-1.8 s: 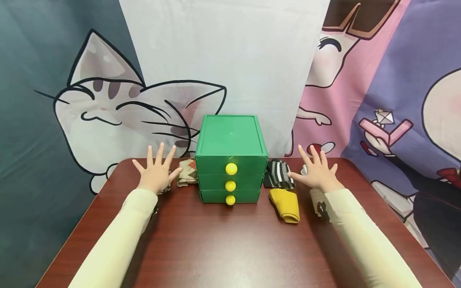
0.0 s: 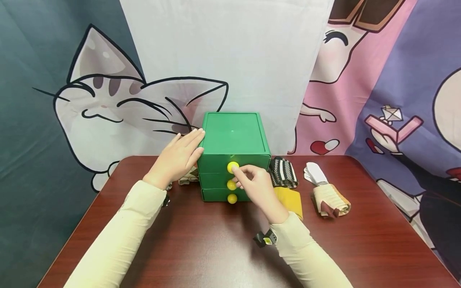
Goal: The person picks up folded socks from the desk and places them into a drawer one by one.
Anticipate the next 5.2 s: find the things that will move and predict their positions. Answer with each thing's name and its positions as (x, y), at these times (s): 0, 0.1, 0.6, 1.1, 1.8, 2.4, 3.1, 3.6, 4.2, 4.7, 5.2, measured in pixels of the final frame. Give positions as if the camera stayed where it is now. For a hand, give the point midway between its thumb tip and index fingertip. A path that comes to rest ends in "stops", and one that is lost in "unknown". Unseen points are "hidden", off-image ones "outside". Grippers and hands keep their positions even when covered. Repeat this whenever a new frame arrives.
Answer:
green drawer with yellow knob: (233, 164) (233, 164) (234, 167) (235, 182) (236, 202) stops
right hand: (231, 172) (231, 172) (231, 177) (232, 199) (235, 221) (249, 223) (291, 163) (286, 162) (286, 172) (280, 170) (275, 171)

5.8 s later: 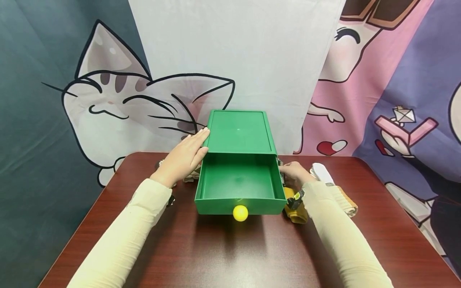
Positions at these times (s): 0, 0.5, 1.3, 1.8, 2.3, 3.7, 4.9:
black and white striped socks: (282, 174) (285, 166) (293, 163) (302, 152) (294, 142) (228, 175) (223, 181)
right hand: (273, 172) (280, 165) (298, 161) (311, 148) (304, 136) (235, 170) (235, 174)

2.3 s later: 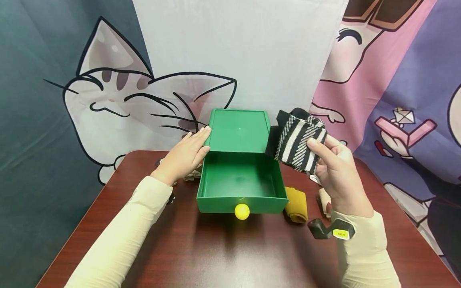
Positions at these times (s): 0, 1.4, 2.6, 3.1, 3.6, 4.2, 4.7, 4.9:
black and white striped socks: (297, 142) (230, 174) (224, 180) (229, 179) stops
right hand: (307, 136) (237, 169) (237, 173) (264, 162) (300, 164) (303, 181) unknown

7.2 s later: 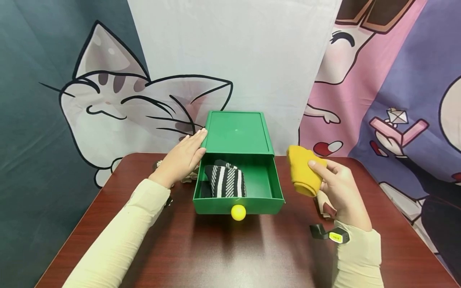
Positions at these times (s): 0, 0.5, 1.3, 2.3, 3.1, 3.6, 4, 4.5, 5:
green drawer with yellow knob: (238, 202) (238, 202) (238, 202) (238, 202) (238, 202) (238, 202) (238, 202) (239, 191) (238, 180)
mustard yellow socks: (306, 170) (291, 159) (259, 176) stops
right hand: (309, 163) (295, 148) (263, 162) (265, 161) (260, 203) (242, 220) (237, 222) (239, 210) (238, 195)

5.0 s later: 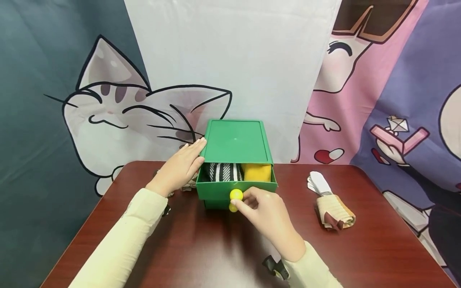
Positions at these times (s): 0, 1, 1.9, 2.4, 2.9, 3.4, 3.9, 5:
green drawer with yellow knob: (236, 188) (236, 171) stops
green drawer with yellow knob: (232, 203) (232, 203) (232, 203) (234, 189) (233, 200) (233, 218) (234, 236) (234, 240)
right hand: (236, 204) (235, 182) (237, 192) (232, 198) (233, 213) (233, 235) (236, 257) (278, 215)

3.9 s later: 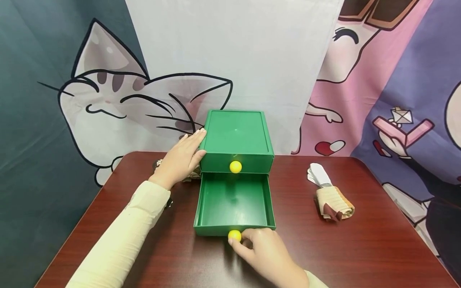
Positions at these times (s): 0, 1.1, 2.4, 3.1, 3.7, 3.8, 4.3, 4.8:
white socks: (318, 174) (318, 174) (318, 174) (312, 175) (308, 172) (309, 172) (312, 168) (310, 164)
right hand: (237, 248) (279, 207) (322, 171) (316, 178) (312, 177) (312, 176) (314, 166) (311, 160)

